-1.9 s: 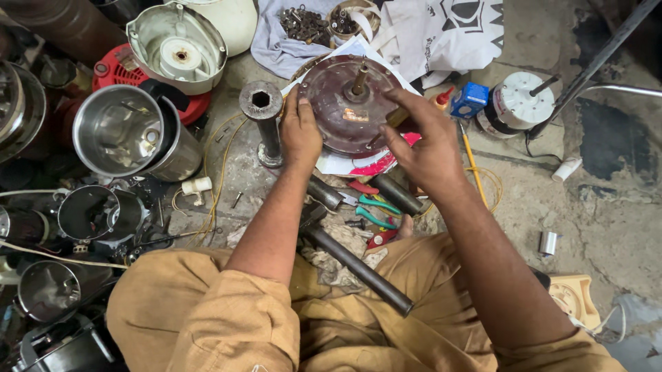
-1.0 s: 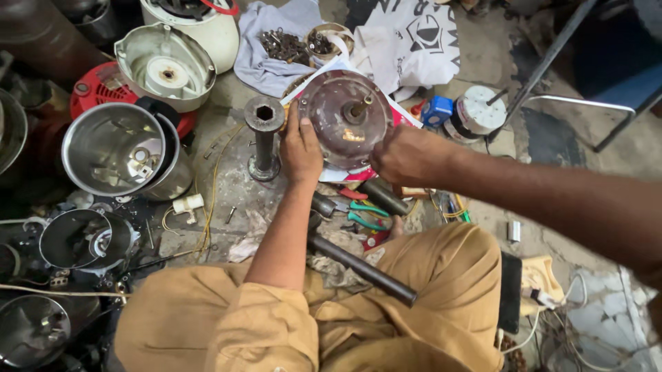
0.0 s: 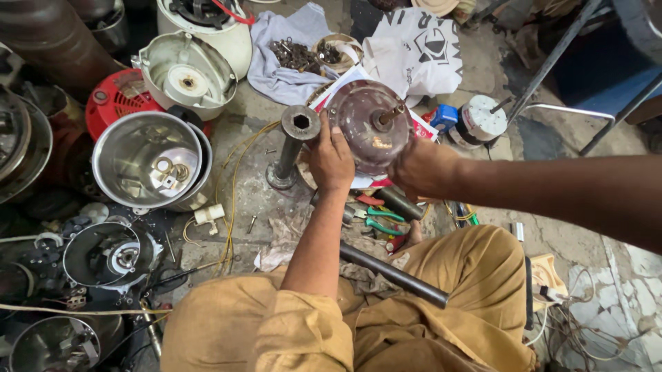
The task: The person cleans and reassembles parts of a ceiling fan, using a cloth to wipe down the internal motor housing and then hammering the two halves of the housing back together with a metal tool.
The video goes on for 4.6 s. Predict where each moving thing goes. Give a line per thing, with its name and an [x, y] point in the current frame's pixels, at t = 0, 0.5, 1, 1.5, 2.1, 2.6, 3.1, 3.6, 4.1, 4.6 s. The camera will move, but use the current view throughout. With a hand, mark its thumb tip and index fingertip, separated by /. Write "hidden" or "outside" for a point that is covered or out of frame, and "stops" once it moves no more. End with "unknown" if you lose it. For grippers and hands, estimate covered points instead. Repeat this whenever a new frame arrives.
brown ceiling fan motor housing: [369, 127] [369, 127] [364, 112] [372, 107] [380, 115] [371, 115] stops
yellow-handled screwdriver: hidden hidden [475, 120] [461, 117] hidden hidden hidden [439, 101] hidden hidden
left hand: [337, 128]/[324, 109] [337, 130]/[323, 110] [340, 129]/[312, 116] [382, 92]/[375, 70] [401, 94]/[386, 83] [388, 99]/[385, 84] [386, 87]/[385, 76] [382, 92]/[380, 76] stops
right hand: [411, 183]/[412, 169] [401, 167]/[403, 165] [459, 132]/[461, 117] [455, 128]/[449, 118] [445, 128]/[436, 124] [428, 121]/[429, 116] [414, 148]/[412, 143] [444, 110]/[431, 107] [428, 98]/[431, 93] [427, 99]/[428, 96]

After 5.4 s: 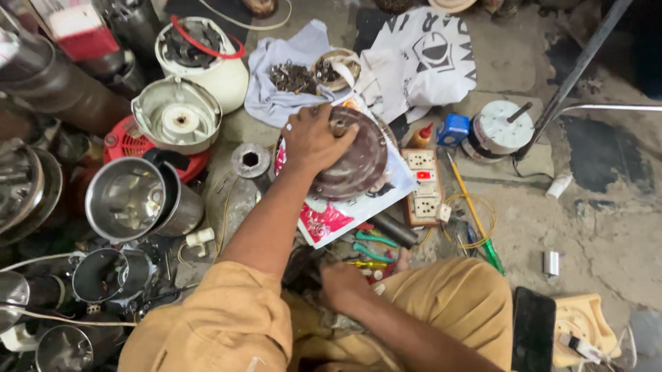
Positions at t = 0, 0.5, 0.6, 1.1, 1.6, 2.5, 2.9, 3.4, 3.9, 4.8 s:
brown ceiling fan motor housing: [339, 153] [314, 157] [298, 151] [278, 178] [305, 210] [318, 180] [319, 146] [328, 135] [330, 140] [330, 144]
steel hammer: [310, 275] [319, 295] [352, 298] [431, 241] [422, 253] [416, 223] [423, 200] [431, 193] [410, 195] [397, 141]
left hand: [355, 132]/[327, 105] [275, 134]/[303, 121] [264, 127]/[294, 119] [252, 161]/[291, 143] [275, 185]/[310, 177] [295, 155]/[320, 151] [332, 133]/[290, 110] [333, 119]/[332, 100] [336, 120]/[330, 110] [294, 129]/[281, 112]
right hand: [324, 298]/[330, 276] [320, 324]/[316, 278] [343, 318]/[341, 285] [377, 221]/[390, 206] [386, 233]/[394, 223] [383, 215]/[391, 212] [399, 190]/[404, 192] [405, 188]/[411, 190] [372, 208]/[382, 202] [366, 133]/[380, 117]

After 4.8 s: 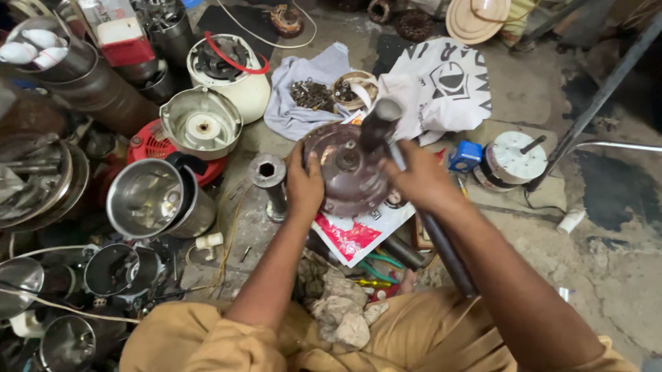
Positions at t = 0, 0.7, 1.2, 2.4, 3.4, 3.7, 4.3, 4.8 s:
steel hammer: [409, 181] [409, 199] [407, 199] [400, 197] [409, 201] stops
left hand: [313, 155]/[301, 139] [356, 152]/[356, 133] [371, 148]/[340, 149] [304, 177]/[295, 159] [354, 156]/[351, 141] [359, 152]/[343, 152] [358, 158]/[353, 132] [358, 152]/[348, 143]
right hand: [381, 163]/[395, 146] [398, 181]/[403, 181] [394, 184]/[401, 182] [375, 168]/[385, 162] [392, 182]/[401, 179] stops

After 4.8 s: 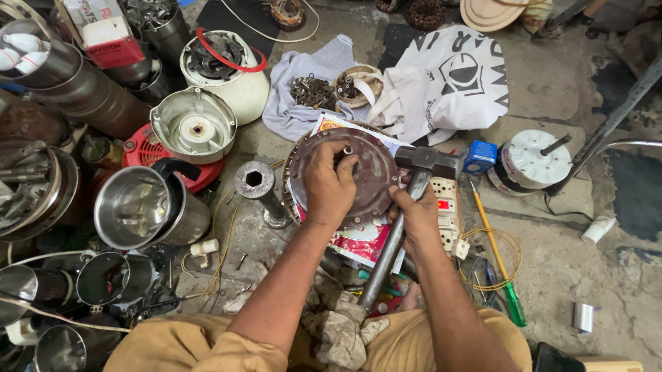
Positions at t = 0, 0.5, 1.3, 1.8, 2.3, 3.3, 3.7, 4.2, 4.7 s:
brown ceiling fan motor housing: [344, 177] [349, 176] [347, 179] [347, 177] [348, 176] [343, 170] [343, 167] [335, 176] [321, 174]
steel hammer: [409, 209] [410, 207] [414, 205] [414, 206] [414, 203] [473, 204] [424, 210] [398, 211] [392, 203]
left hand: [355, 155]/[344, 145] [359, 160]/[359, 137] [366, 156]/[344, 151] [363, 154]/[344, 152] [350, 159]/[354, 137] [353, 150]/[353, 135] [351, 152]/[347, 139] [363, 136]/[357, 141] [320, 168]/[318, 145]
right hand: [393, 188]/[405, 181] [396, 187]/[407, 180] [396, 187]/[406, 178] [396, 187]/[407, 178] [397, 186]/[408, 176] [458, 179]/[457, 187] [409, 187]/[418, 186] [385, 189]/[400, 179] [374, 183]/[388, 176]

